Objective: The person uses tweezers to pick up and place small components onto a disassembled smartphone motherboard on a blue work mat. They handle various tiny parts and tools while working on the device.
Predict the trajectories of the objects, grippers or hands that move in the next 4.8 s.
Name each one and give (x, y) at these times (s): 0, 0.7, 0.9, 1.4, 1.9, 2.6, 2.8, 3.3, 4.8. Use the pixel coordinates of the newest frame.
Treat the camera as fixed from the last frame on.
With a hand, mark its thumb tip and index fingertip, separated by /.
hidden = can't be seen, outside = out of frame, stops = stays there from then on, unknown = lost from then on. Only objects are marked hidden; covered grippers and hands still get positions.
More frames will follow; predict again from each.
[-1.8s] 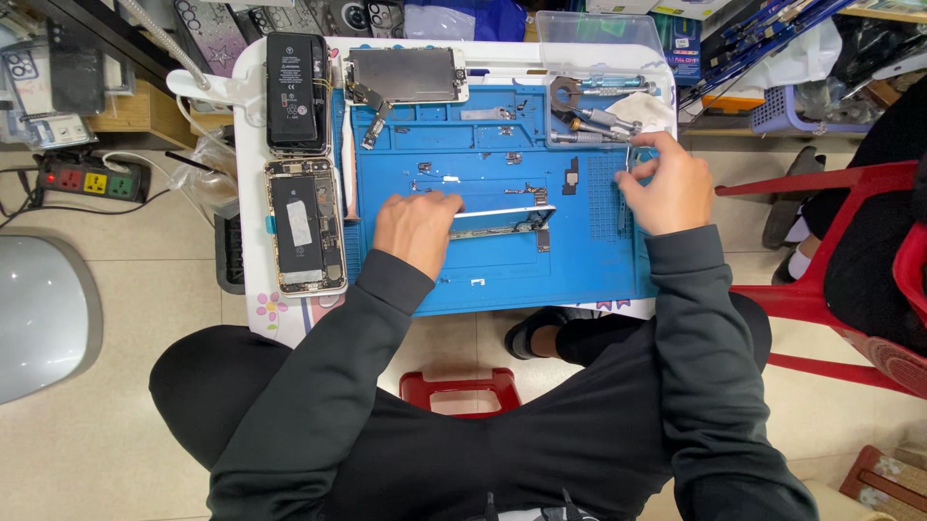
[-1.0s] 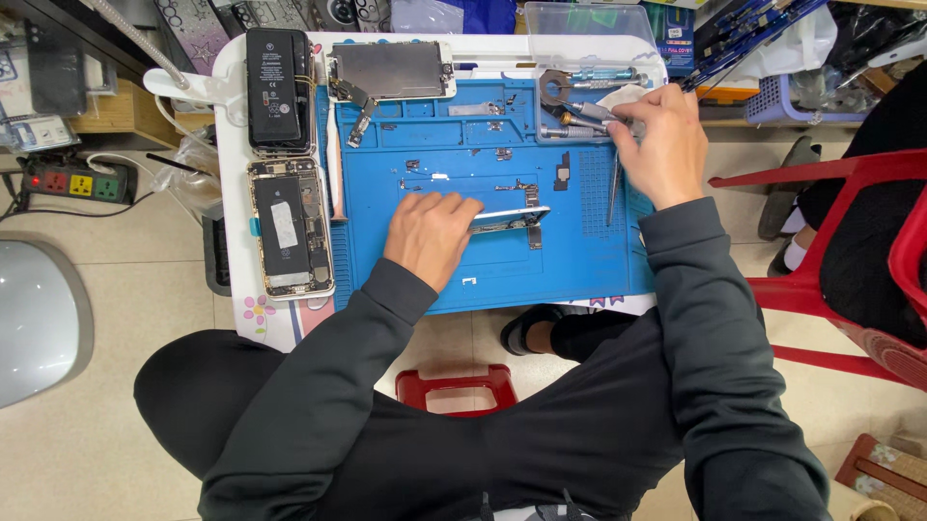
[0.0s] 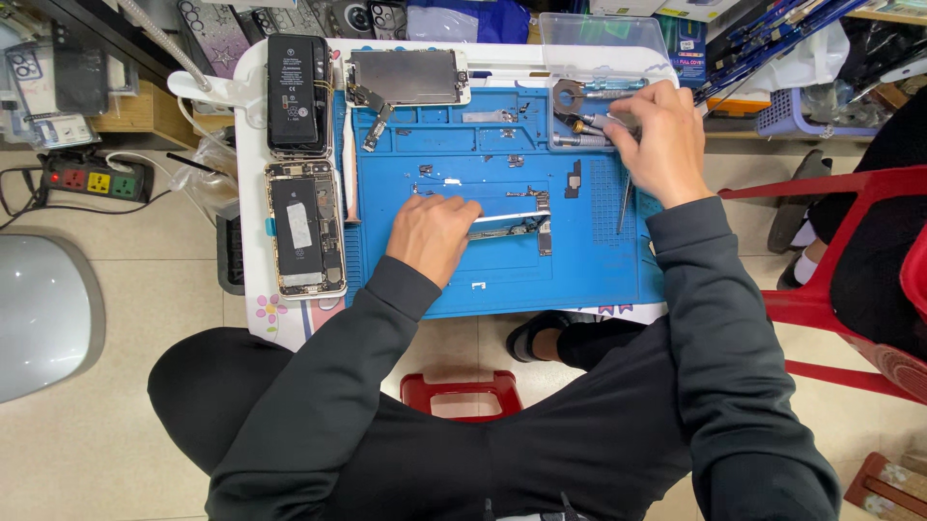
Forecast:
silver precision screwdriver: (604, 123) (613, 144) (562, 197) (501, 225) (496, 226) (493, 225) (476, 219) hidden hidden
opened smartphone with white screen: (488, 223) (490, 221) (487, 223) (479, 230) (477, 229) (476, 229) (471, 232) (462, 232) (468, 227)
left hand: (448, 223)/(464, 228) (460, 237)/(476, 219) (459, 237)/(476, 216) (455, 232)/(480, 209) (457, 228)/(478, 208) (457, 226)/(477, 210) (455, 224)/(470, 206) (445, 225)/(449, 211) (447, 232)/(456, 205)
right hand: (608, 124)/(614, 110) (618, 133)/(627, 132) (559, 184)/(570, 188) (484, 222)/(494, 223) (479, 225)/(490, 226) (477, 222)/(485, 224) (477, 220)/(475, 217) (463, 215)/(443, 202) (474, 200)/(463, 196)

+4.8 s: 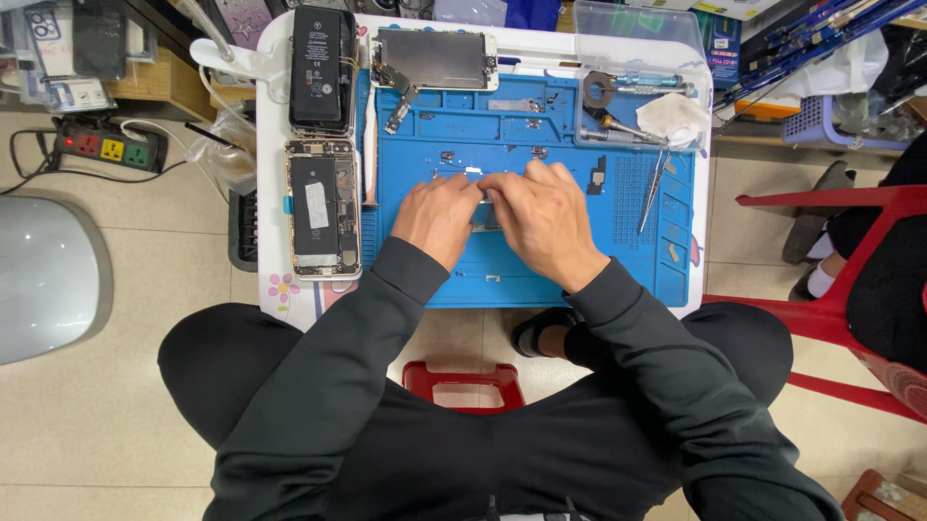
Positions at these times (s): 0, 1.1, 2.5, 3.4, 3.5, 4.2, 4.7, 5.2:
silver precision screwdriver: hidden hidden hidden (537, 195) (568, 168) (640, 111) (633, 117) (633, 117)
right hand: (497, 190)/(487, 185) (488, 202)/(483, 186) (499, 201)/(483, 189) (560, 169)/(534, 162) (596, 149)/(573, 144) (656, 121)/(654, 105) (667, 126)/(670, 123) (652, 151)/(648, 147)

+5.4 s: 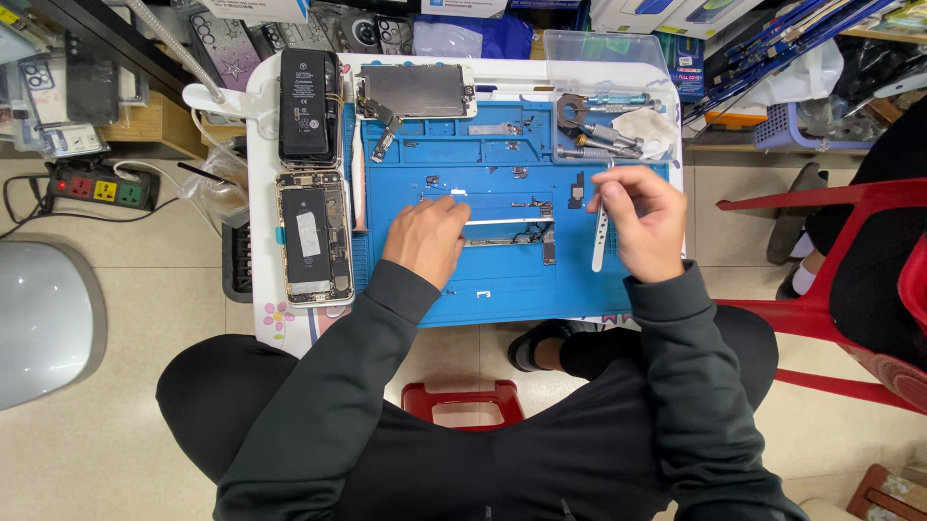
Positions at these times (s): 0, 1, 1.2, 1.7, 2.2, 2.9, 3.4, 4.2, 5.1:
metal tweezers: (601, 226) (508, 258) (514, 255) (508, 252) (507, 253) (510, 251) (510, 253) (509, 253) (498, 264)
right hand: (602, 182)/(592, 179) (498, 258)/(495, 253) (497, 251)/(496, 242) (490, 247)/(491, 244) (488, 247)/(489, 246) (491, 246)/(489, 243) (491, 247)/(490, 245) (490, 246)/(489, 245) (487, 258)/(484, 254)

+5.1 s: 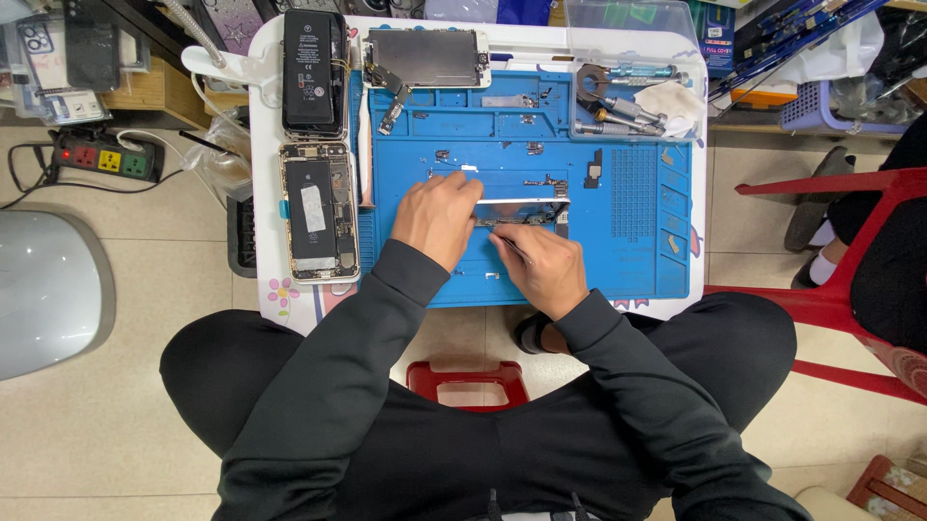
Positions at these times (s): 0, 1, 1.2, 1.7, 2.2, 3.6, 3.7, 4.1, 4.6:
metal tweezers: (510, 243) (527, 231) (528, 229) (525, 232) (525, 232) (518, 244) (523, 238) stops
right hand: (498, 237)/(495, 233) (514, 228)/(512, 225) (515, 229)/(514, 224) (511, 226)/(508, 224) (510, 228)/(508, 225) (499, 237)/(498, 238) (504, 234)/(503, 233) (509, 228)/(505, 225) (509, 228)/(507, 227)

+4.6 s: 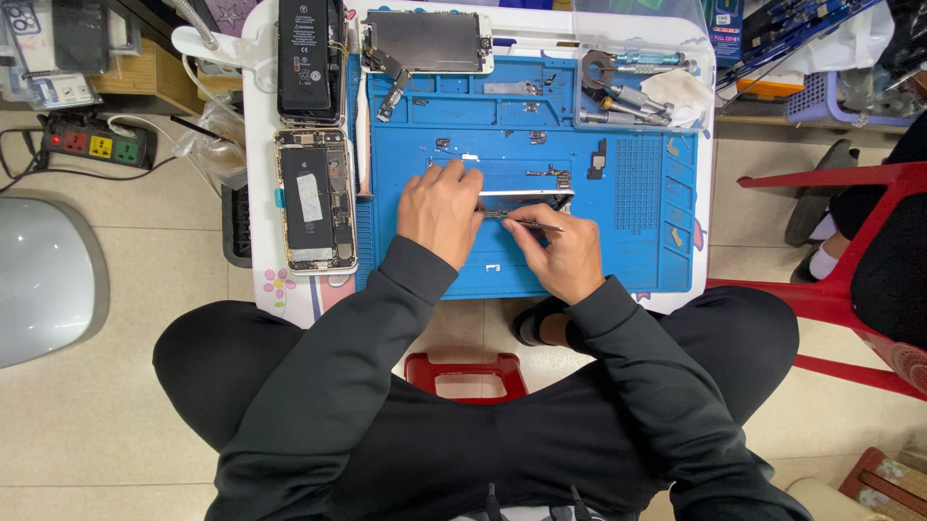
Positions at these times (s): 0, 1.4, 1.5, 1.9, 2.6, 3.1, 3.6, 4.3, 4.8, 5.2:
metal tweezers: (529, 223) (517, 236) (517, 236) (552, 228) (569, 88) (562, 92) (579, 84) (673, 170) (658, 171) (658, 171)
right hand: (511, 219)/(508, 218) (499, 232)/(500, 232) (498, 230)/(498, 231) (514, 227)/(512, 229) (537, 96)/(538, 97) (530, 101)/(530, 102) (540, 95)/(542, 95) (664, 181)/(662, 173) (675, 131)/(677, 104) (649, 100)/(649, 87)

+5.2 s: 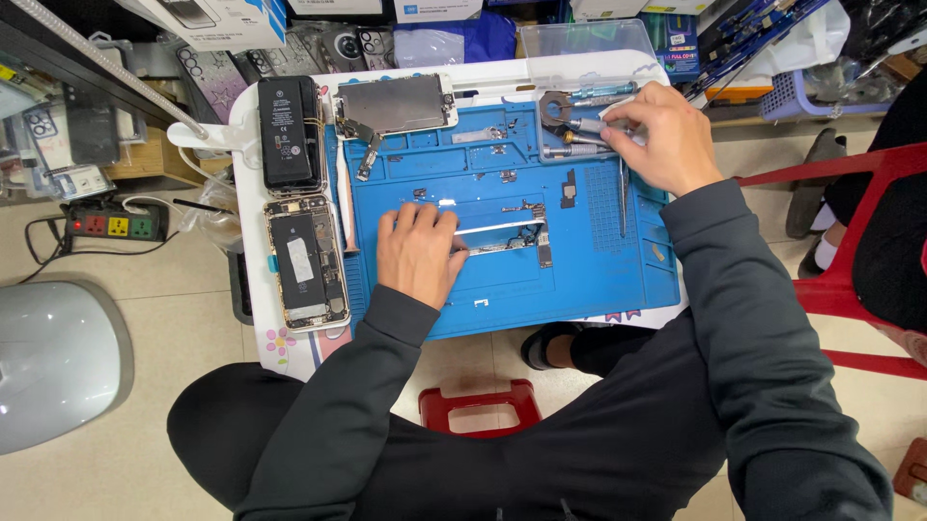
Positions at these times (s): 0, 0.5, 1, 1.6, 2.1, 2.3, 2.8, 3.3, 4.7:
silver precision screwdriver: (594, 127) (614, 119) (511, 240) (504, 237) (499, 240) (501, 239) (501, 238) (501, 238) (471, 235)
right hand: (607, 129)/(606, 117) (624, 120)/(623, 105) (496, 236)/(503, 239) (485, 237)/(495, 240) (486, 240)/(494, 241) (486, 237)/(494, 239) (486, 237)/(496, 240) (484, 238)/(495, 239) (472, 232)/(462, 212)

